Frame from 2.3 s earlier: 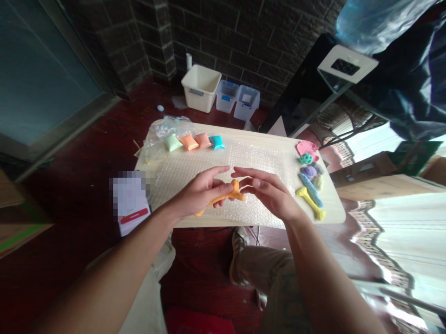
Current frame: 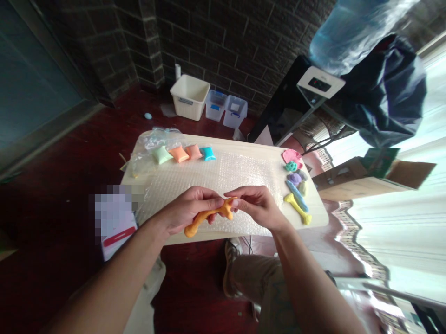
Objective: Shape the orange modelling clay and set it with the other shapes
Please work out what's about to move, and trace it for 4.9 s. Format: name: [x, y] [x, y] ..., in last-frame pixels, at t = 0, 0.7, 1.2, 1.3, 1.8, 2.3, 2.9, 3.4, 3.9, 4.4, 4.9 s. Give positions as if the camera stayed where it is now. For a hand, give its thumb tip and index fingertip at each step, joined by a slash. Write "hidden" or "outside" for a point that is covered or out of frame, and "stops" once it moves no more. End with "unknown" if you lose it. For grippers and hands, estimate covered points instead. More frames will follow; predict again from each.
orange modelling clay: [211, 212] [213, 210] [230, 206] [230, 205] [211, 206] [212, 209] stops
left hand: [228, 202]/[229, 211] [231, 203]/[229, 208] [231, 203]/[229, 201] [232, 204]/[230, 202] [228, 190]/[225, 191] [231, 191]/[225, 193] [231, 193]/[226, 196] stops
right hand: [232, 205]/[227, 196] [236, 192]/[231, 194] [229, 200]/[226, 196] [227, 201]/[224, 199] [228, 200]/[225, 182] [229, 200]/[224, 193] [229, 204]/[225, 193] [232, 196]/[229, 197] [231, 199]/[229, 190] stops

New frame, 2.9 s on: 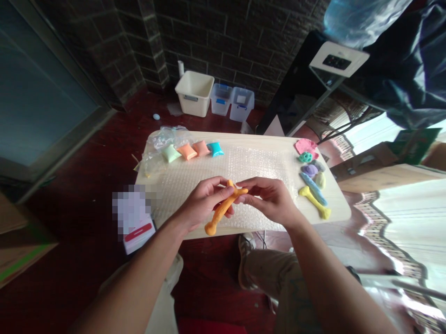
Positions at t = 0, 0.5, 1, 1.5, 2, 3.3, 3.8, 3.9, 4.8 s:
orange modelling clay: [224, 207] [224, 207] [224, 204] [223, 207] [223, 205] [237, 185] [232, 193] [232, 192] [242, 187]
left hand: [240, 188]/[235, 191] [240, 188]/[235, 190] [241, 188]/[237, 187] [242, 192]/[237, 191] [241, 189]/[236, 190] [242, 194]/[240, 191] [242, 196]/[241, 196] [242, 196]/[240, 197] [244, 193]/[239, 202]
right hand: [239, 200]/[234, 188] [242, 191]/[238, 192] [241, 194]/[238, 185] [238, 195]/[236, 190] [240, 193]/[237, 187] [241, 188]/[238, 182] stops

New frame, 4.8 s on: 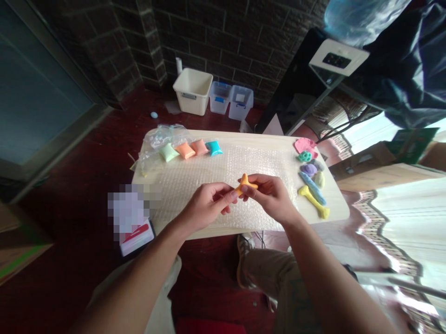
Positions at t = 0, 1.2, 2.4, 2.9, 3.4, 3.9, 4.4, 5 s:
orange modelling clay: [241, 187] [232, 194] [225, 187] [221, 190] [219, 190] [223, 186] [223, 179] [222, 184]
left hand: [243, 194]/[239, 202] [244, 193]/[244, 200] [236, 185]/[233, 187] [231, 180]/[229, 187] [229, 179]/[225, 182] [229, 173]/[226, 175] [226, 172]/[223, 177] [228, 175]/[224, 180]
right hand: [239, 190]/[237, 189] [242, 184]/[236, 177] [226, 179]/[225, 185] [224, 176]/[219, 183] [223, 176]/[221, 181] [225, 172]/[221, 173] [216, 182]/[214, 195] [222, 175]/[214, 188]

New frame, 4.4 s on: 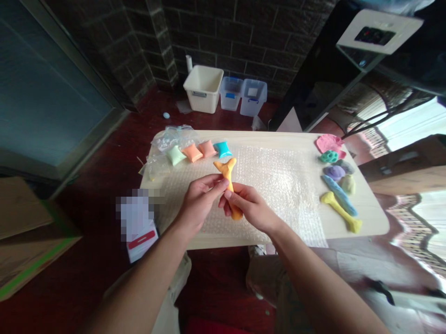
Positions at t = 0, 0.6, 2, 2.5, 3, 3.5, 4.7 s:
orange modelling clay: [231, 187] [229, 194] [227, 179] [224, 177] [217, 173] [207, 177] [231, 208]
left hand: [234, 180]/[231, 185] [236, 184]/[232, 189] [233, 185]/[232, 173] [231, 181]/[231, 175] [231, 180]/[228, 174] [230, 180]/[223, 174] [246, 193]/[245, 197]
right hand: [223, 191]/[221, 205] [229, 184]/[220, 197] [230, 184]/[224, 199] [229, 186]/[225, 191] [231, 185]/[228, 184] [230, 187]/[234, 180] [242, 186]/[240, 179]

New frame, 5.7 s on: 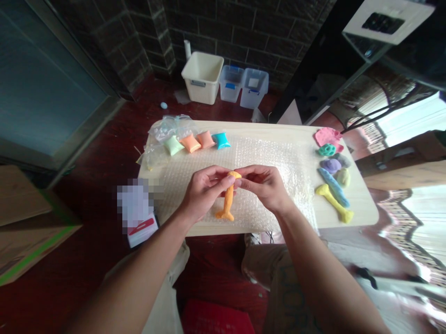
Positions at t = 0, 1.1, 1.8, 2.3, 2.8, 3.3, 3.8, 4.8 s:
orange modelling clay: [229, 197] [235, 198] [233, 202] [232, 199] [222, 198] [224, 192] stops
left hand: [237, 178]/[234, 177] [238, 178]/[234, 172] [239, 180]/[233, 175] [239, 179]/[235, 177] [239, 178]/[237, 178] [240, 180]/[236, 174] [237, 177]/[238, 178] [235, 176]/[237, 163]

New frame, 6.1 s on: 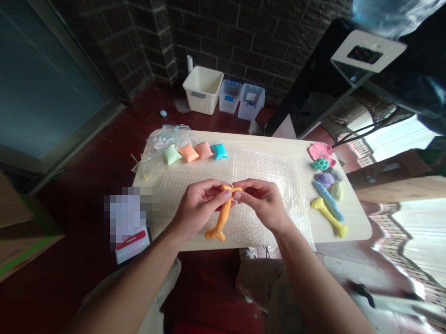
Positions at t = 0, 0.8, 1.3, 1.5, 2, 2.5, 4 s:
orange modelling clay: [224, 212] [232, 213] [233, 214] [232, 214] [233, 216] [221, 209] [223, 205]

